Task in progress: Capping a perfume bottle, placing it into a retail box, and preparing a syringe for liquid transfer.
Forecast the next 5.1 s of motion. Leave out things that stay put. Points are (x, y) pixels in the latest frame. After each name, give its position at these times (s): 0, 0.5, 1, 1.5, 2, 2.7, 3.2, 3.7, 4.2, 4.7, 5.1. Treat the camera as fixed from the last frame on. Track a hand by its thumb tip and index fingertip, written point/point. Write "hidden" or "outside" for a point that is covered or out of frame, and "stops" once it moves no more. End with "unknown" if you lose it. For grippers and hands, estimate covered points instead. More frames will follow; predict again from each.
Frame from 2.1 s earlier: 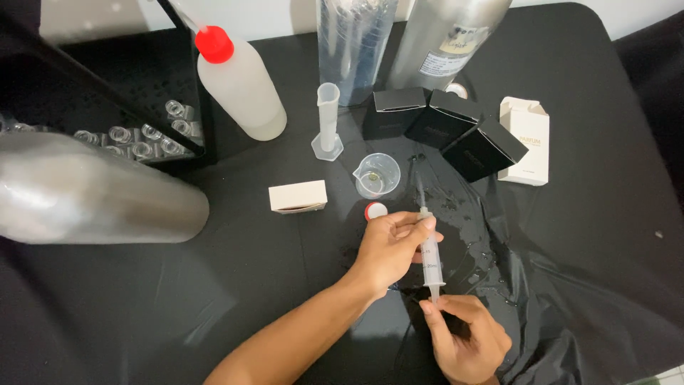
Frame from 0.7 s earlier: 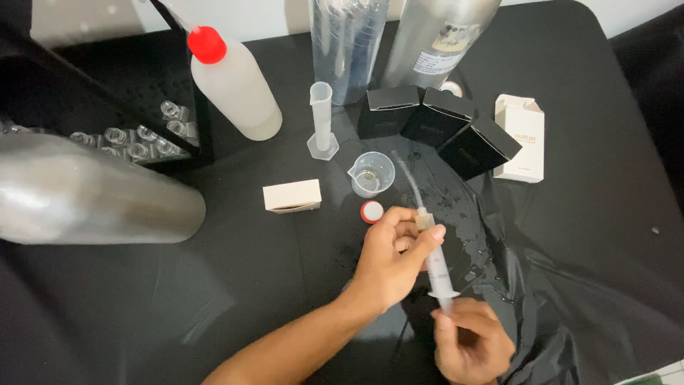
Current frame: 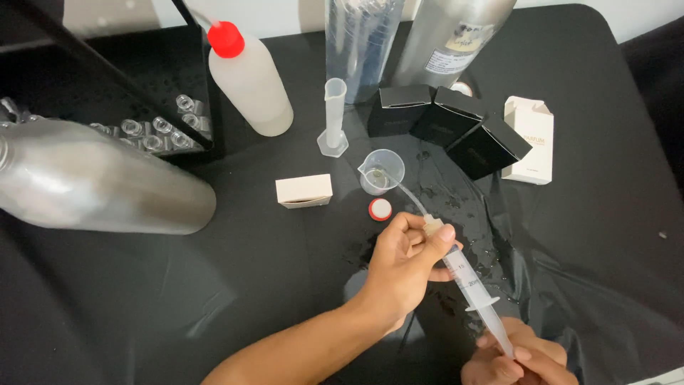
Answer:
clear plastic syringe with tube: (462, 272) (453, 257) (455, 261) (442, 257) (431, 247) (429, 248) (429, 248) (428, 246) (432, 252) stops
left hand: (448, 230)/(434, 234) (440, 222)/(426, 227) (447, 225)/(433, 230) (445, 222)/(454, 215) (427, 214)/(436, 216) (426, 210)/(436, 214) (426, 207)/(436, 214) (423, 206)/(432, 213) (427, 211)/(436, 218) (424, 210)/(432, 215) (425, 210)/(438, 222)
right hand: (491, 323)/(484, 336) (496, 323)/(505, 323) (477, 313)/(490, 316) (426, 306)/(437, 306) (426, 293)/(434, 294) (423, 306)/(434, 306) (423, 315)/(434, 317) (422, 323)/(435, 322) (431, 338)/(438, 340) (433, 355)/(438, 351) (454, 363)/(447, 365)

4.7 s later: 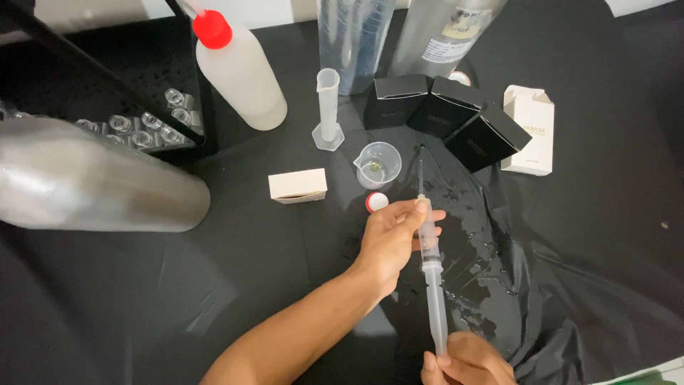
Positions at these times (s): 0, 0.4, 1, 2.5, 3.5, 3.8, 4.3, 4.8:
clear plastic syringe with tube: (430, 244) (433, 244) (455, 280) (437, 336) (439, 329) (475, 317) (530, 203) (478, 168)
left hand: (423, 202)/(431, 206) (425, 202)/(438, 214) (442, 241)/(439, 241) (433, 298)/(442, 308) (433, 286)/(442, 300) (449, 301)/(433, 253) (502, 233)/(510, 204) (463, 202)/(459, 178)
right hand: (434, 348)/(439, 344) (455, 355)/(448, 357) outside/(477, 381) (444, 378)/outside unknown

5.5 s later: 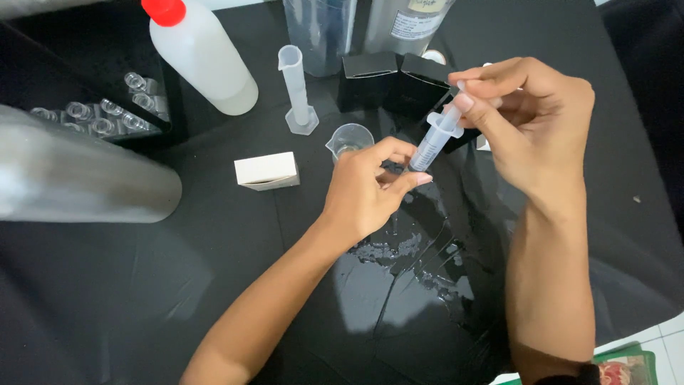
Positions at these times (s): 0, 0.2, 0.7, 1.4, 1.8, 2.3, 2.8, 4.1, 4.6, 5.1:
clear plastic syringe with tube: (430, 147) (428, 146) (425, 152) (436, 156) (442, 160) (446, 162) (450, 166) (483, 236) (440, 311) (445, 323)
left hand: (428, 178)/(420, 159) (425, 176)/(418, 159) (424, 180)/(416, 160) (426, 186)/(421, 164) (426, 191)/(424, 169) (428, 193)/(424, 175) (431, 195)/(426, 177) (461, 253)/(440, 244) (440, 284)/(454, 282) (445, 289)/(462, 292)
right hand: (458, 93)/(471, 101) (452, 104)/(471, 112) (443, 132)/(457, 131) (460, 132)/(474, 131) (479, 123)/(499, 126) (506, 106)/(527, 112) (544, 84)/(582, 92) (622, 296)/(627, 298) unknown

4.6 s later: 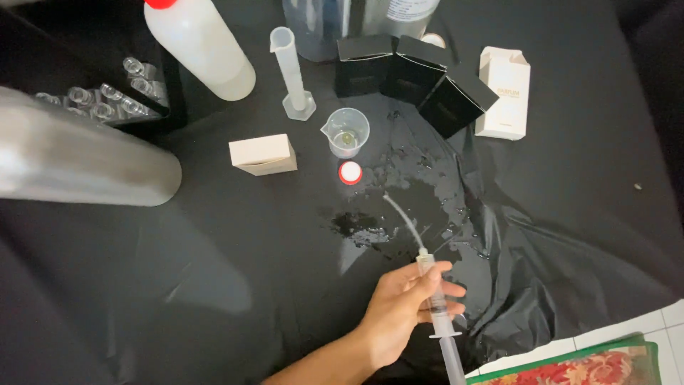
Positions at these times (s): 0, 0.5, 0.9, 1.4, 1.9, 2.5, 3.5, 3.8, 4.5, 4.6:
clear plastic syringe with tube: (437, 299) (442, 310) (468, 331) (434, 308) (419, 328) (348, 326) (340, 347) stops
left hand: (437, 272)/(453, 271) (442, 277)/(460, 281) (462, 295)/(487, 301) (429, 286)/(447, 282) (431, 326)/(440, 316) (349, 312)/(363, 300) (347, 346)/(362, 327) stops

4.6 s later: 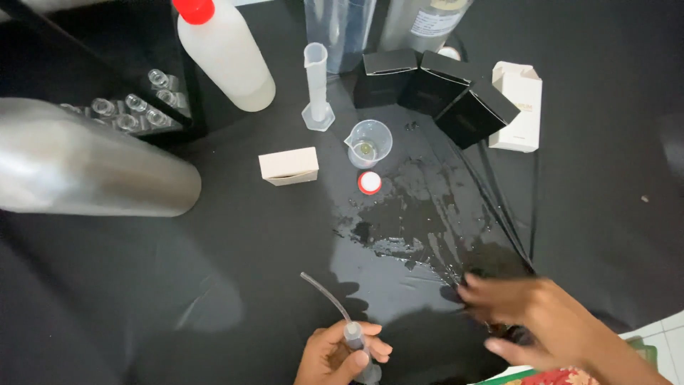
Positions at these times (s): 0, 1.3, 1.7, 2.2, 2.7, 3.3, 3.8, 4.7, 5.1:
clear plastic syringe with tube: (359, 349) (475, 275) (535, 280) (597, 268) (572, 229) (523, 112) (534, 66) (452, 103) (413, 132)
left hand: (366, 348)/(379, 328) (401, 292)/(384, 233) (455, 266)/(451, 200) (481, 352)/(500, 289) (444, 359)/(455, 345) (310, 199)/(253, 181) (301, 200)/(274, 121) (286, 181)/(289, 162) (279, 175)/(283, 165)
right hand: (485, 344)/(481, 328) (449, 312)/(467, 282) (498, 303)/(515, 284) (542, 291)/(573, 272) (547, 240)/(569, 226) (570, 129)/(589, 105) (605, 37)/(605, 19) (445, 94)/(460, 66) (411, 143)/(408, 126)

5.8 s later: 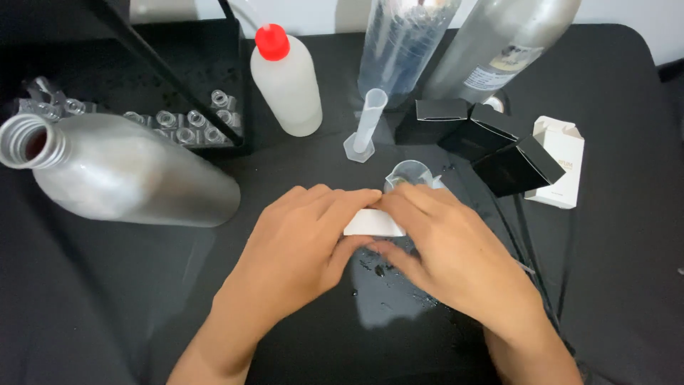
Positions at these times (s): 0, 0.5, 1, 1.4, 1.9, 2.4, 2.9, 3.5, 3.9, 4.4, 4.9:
closed white perfume box: (373, 224) (551, 215) (546, 207) (541, 213) (541, 213) (546, 205) (549, 204) (539, 209) stops
left hand: (365, 231)/(373, 203) (366, 249)/(363, 188) (357, 255)/(353, 191) (357, 256)/(352, 189) (356, 256)/(348, 189) (352, 256)/(344, 188) stops
right hand: (370, 244)/(374, 217) (551, 225)/(569, 197) (551, 221)/(593, 185) (518, 193)/(546, 155) (524, 170)/(548, 156) (550, 205)/(588, 150) (540, 209)/(581, 156) (523, 163)/(539, 139) (499, 147)/(527, 100) (494, 132)/(499, 112) (492, 134)/(501, 110)

